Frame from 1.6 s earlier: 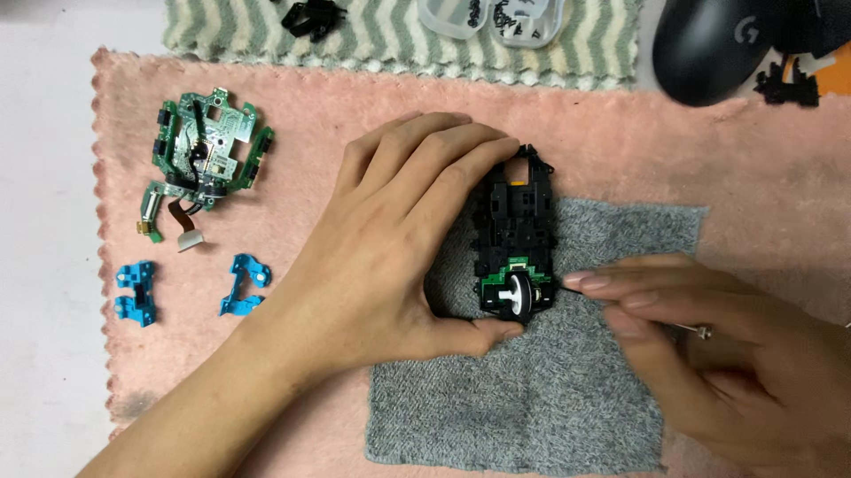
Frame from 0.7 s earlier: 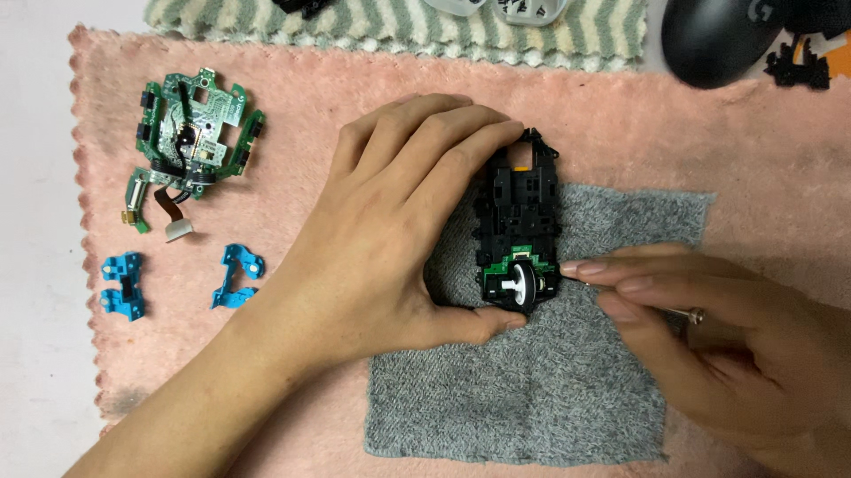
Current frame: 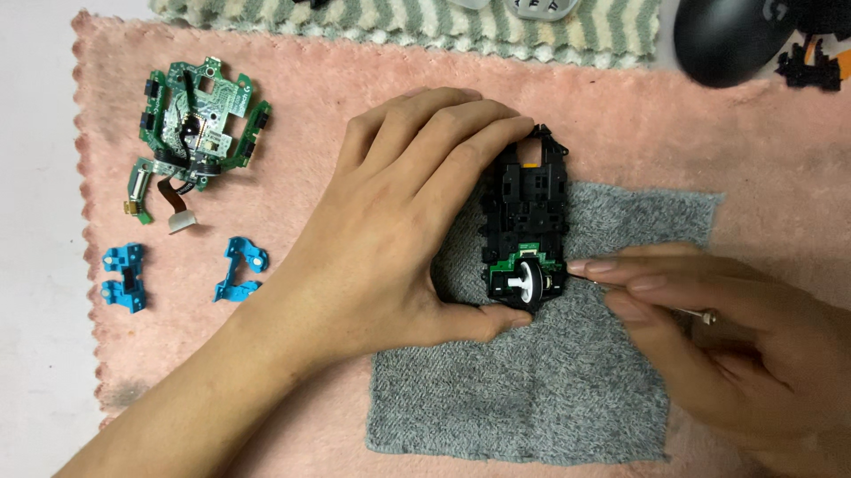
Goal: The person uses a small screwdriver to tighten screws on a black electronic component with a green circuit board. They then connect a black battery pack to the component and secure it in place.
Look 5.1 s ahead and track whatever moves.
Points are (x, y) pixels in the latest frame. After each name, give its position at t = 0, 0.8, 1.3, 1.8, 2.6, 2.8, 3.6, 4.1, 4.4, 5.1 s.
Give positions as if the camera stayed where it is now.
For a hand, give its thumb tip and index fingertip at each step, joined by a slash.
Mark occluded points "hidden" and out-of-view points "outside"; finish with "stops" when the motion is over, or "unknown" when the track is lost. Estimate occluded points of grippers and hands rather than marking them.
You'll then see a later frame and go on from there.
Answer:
black mouse chassis with scroll wheel: (527, 219) (523, 220) (524, 220) (523, 220) (522, 222) (522, 221) (521, 221) (507, 226) (505, 236) (507, 239)
small silver screwdriver: (638, 295) (642, 254) (644, 253) (645, 252) (644, 255) (642, 255) (643, 253) (677, 252) (670, 250) (650, 242)
left hand: (535, 332)/(525, 127) (534, 336)/(523, 127) (533, 331)/(523, 127) (532, 334)/(523, 130) (521, 336)/(522, 129) (521, 335)/(519, 130) (519, 336)/(518, 127) (568, 333)/(490, 119) (582, 369)/(490, 147) (564, 339)/(552, 192)
right hand: (613, 307)/(624, 278) (634, 255)/(643, 239) (636, 253)/(642, 239) (632, 251)/(645, 238) (634, 251)/(647, 240) (632, 252)/(646, 245) (634, 252)/(650, 239) (674, 243)/(681, 238) (661, 246)/(674, 238) (643, 238)/(655, 234)

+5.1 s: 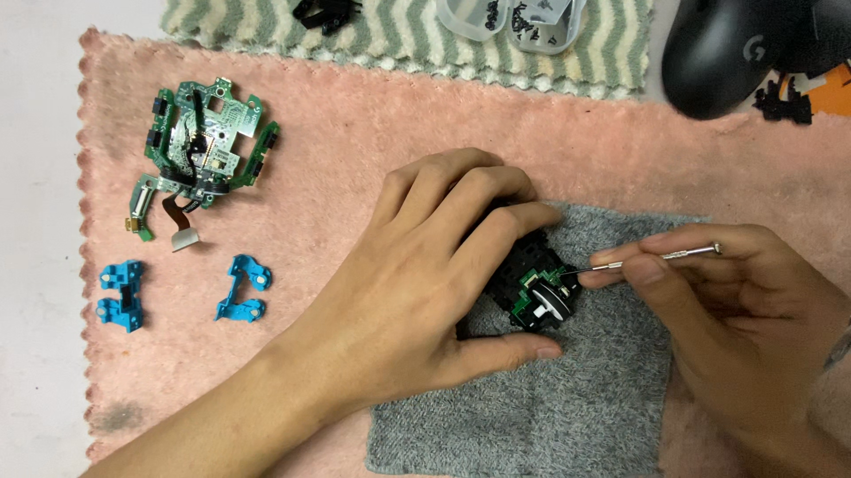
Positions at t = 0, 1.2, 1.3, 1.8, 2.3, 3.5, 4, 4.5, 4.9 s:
black mouse chassis with scroll wheel: (512, 259) (510, 259) (508, 258) (508, 280) (503, 272) (511, 269) stops
small silver screwdriver: (642, 262) (657, 267) (657, 271) (688, 297) (669, 294) (648, 286) (648, 280) stops
left hand: (567, 356)/(555, 215) (558, 354)/(546, 219) (556, 367)/(545, 219) (551, 344)/(532, 240) (551, 333)/(521, 241) stops
right hand: (636, 258)/(647, 254) (649, 259)/(663, 253) (649, 268)/(672, 251) (672, 286)/(659, 298) (644, 292)/(653, 277) (623, 286)/(638, 262) (613, 281)/(636, 264) (621, 279)/(634, 263) (621, 280)/(637, 265)

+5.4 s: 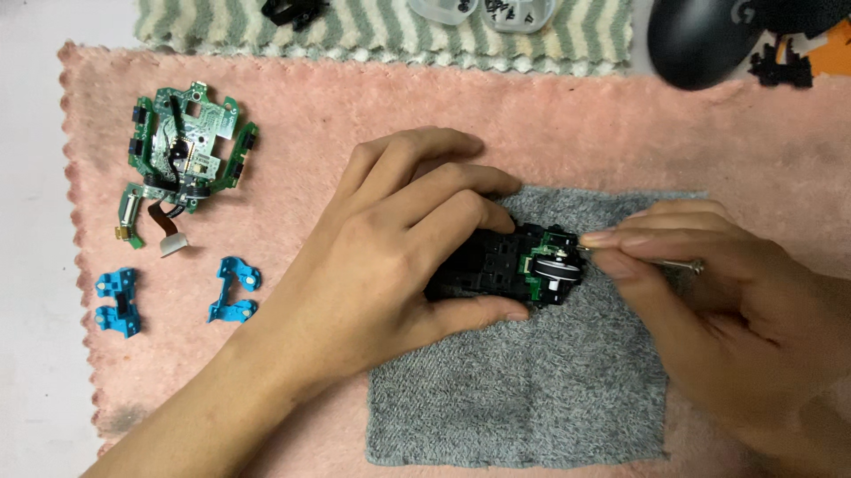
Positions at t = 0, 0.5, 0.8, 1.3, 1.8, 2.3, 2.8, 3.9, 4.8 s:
small silver screwdriver: (637, 258) (628, 257) (618, 251) (619, 227) (613, 232) (706, 189) (708, 201) (760, 215) (768, 354)
left hand: (534, 320)/(496, 232) (535, 330)/(504, 229) (531, 336)/(504, 235) (527, 339)/(498, 241) (524, 340)/(501, 240) (305, 343)/(286, 280) (265, 124)/(257, 148) outside (608, 317)/(637, 308)
right hand: (601, 255)/(624, 244) (578, 245)/(592, 243) (564, 249)/(612, 273) (577, 248)/(613, 239) (574, 231)/(660, 279) (676, 185)/(677, 192) (690, 200)/(722, 178) (732, 220)/(772, 206) (736, 360)/(729, 357)

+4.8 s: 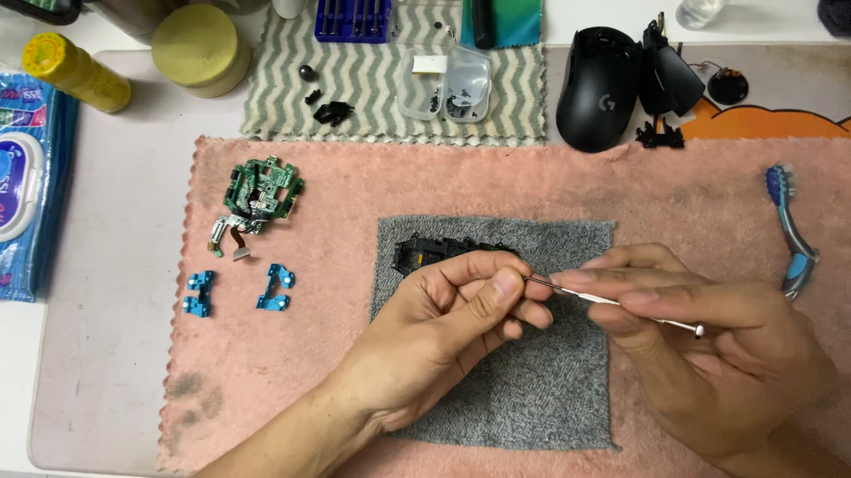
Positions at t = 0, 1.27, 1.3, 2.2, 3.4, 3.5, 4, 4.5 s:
black mouse chassis with scroll wheel: (455, 252) (457, 270) stops
small silver screwdriver: (614, 304) (559, 296) (557, 296) (552, 301) (548, 293) (551, 294) (548, 290) (539, 282)
left hand: (513, 285)/(535, 282) (470, 305)/(470, 186) (470, 303)/(469, 184) (461, 279)/(450, 231) (466, 284)/(450, 245) (467, 283)/(451, 247) (466, 286)/(453, 248) (468, 291)/(450, 250)
right hand: (598, 312)/(591, 308) (546, 294)/(563, 283) (545, 295)/(560, 281) (539, 314)/(543, 280) (530, 305)/(519, 273) (531, 302)/(524, 271) (525, 293)/(524, 275) (506, 275)/(544, 313)

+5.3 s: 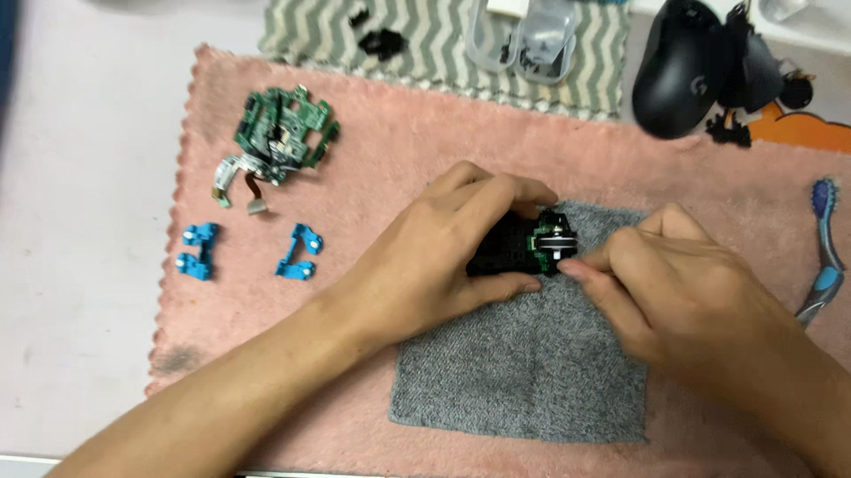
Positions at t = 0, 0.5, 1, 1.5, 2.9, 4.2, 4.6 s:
small silver screwdriver: (598, 270) (769, 240) (821, 256) (842, 272) (756, 281) (687, 242) (691, 242)
left hand: (535, 291)/(545, 203) (471, 111)/(468, 116) outside outside (629, 277)/(628, 193) (619, 264)/(631, 167) (577, 323)/(581, 182)
right hand: (569, 278)/(615, 301) (738, 237)/(761, 228) (790, 253)/(804, 246) (805, 274)/(828, 264) (720, 289)/(745, 273) (676, 245)/(670, 232) (689, 242)/(690, 238)

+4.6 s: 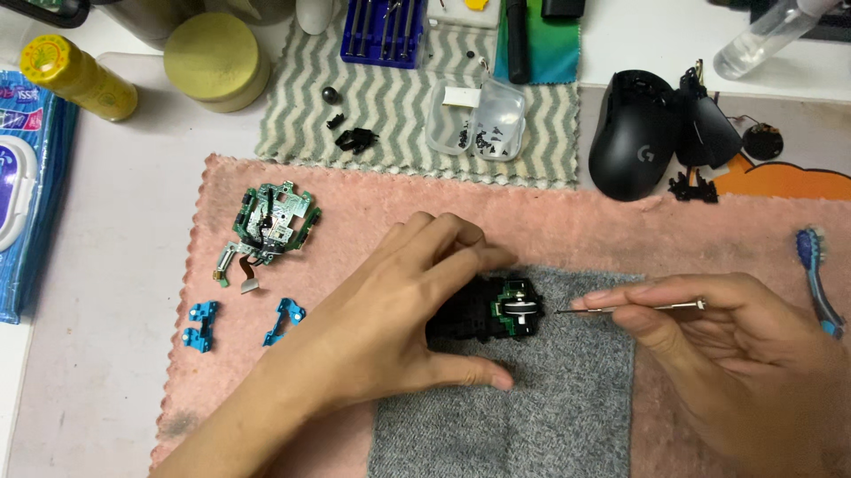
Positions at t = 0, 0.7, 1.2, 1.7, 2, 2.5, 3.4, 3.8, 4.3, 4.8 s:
black mouse chassis with scroll wheel: (476, 309) (487, 301) (488, 303) (489, 306) (489, 306) (491, 307) (489, 309) (492, 320) (496, 318) (505, 323)
small silver screwdriver: (629, 308) (661, 346) (633, 350) (618, 346) (615, 347) (611, 346) (606, 340) (603, 344) (601, 333) (632, 146)
left hand: (511, 391)/(516, 257) (504, 341)/(511, 275) (511, 342)/(512, 275) (510, 341)/(513, 276) (509, 340)/(512, 276) (507, 340)/(510, 279) (510, 340)/(509, 284) (520, 350)/(516, 298) (523, 366)/(530, 275) (514, 373)/(520, 296)
right hand: (626, 308)/(629, 303) (647, 349)/(649, 340) (617, 363)/(614, 334) (605, 363)/(598, 326) (603, 367)/(590, 327) (600, 370)/(580, 325) (592, 357)/(569, 325) (556, 322)/(598, 359) (570, 353)/(570, 331) (603, 133)/(597, 141)

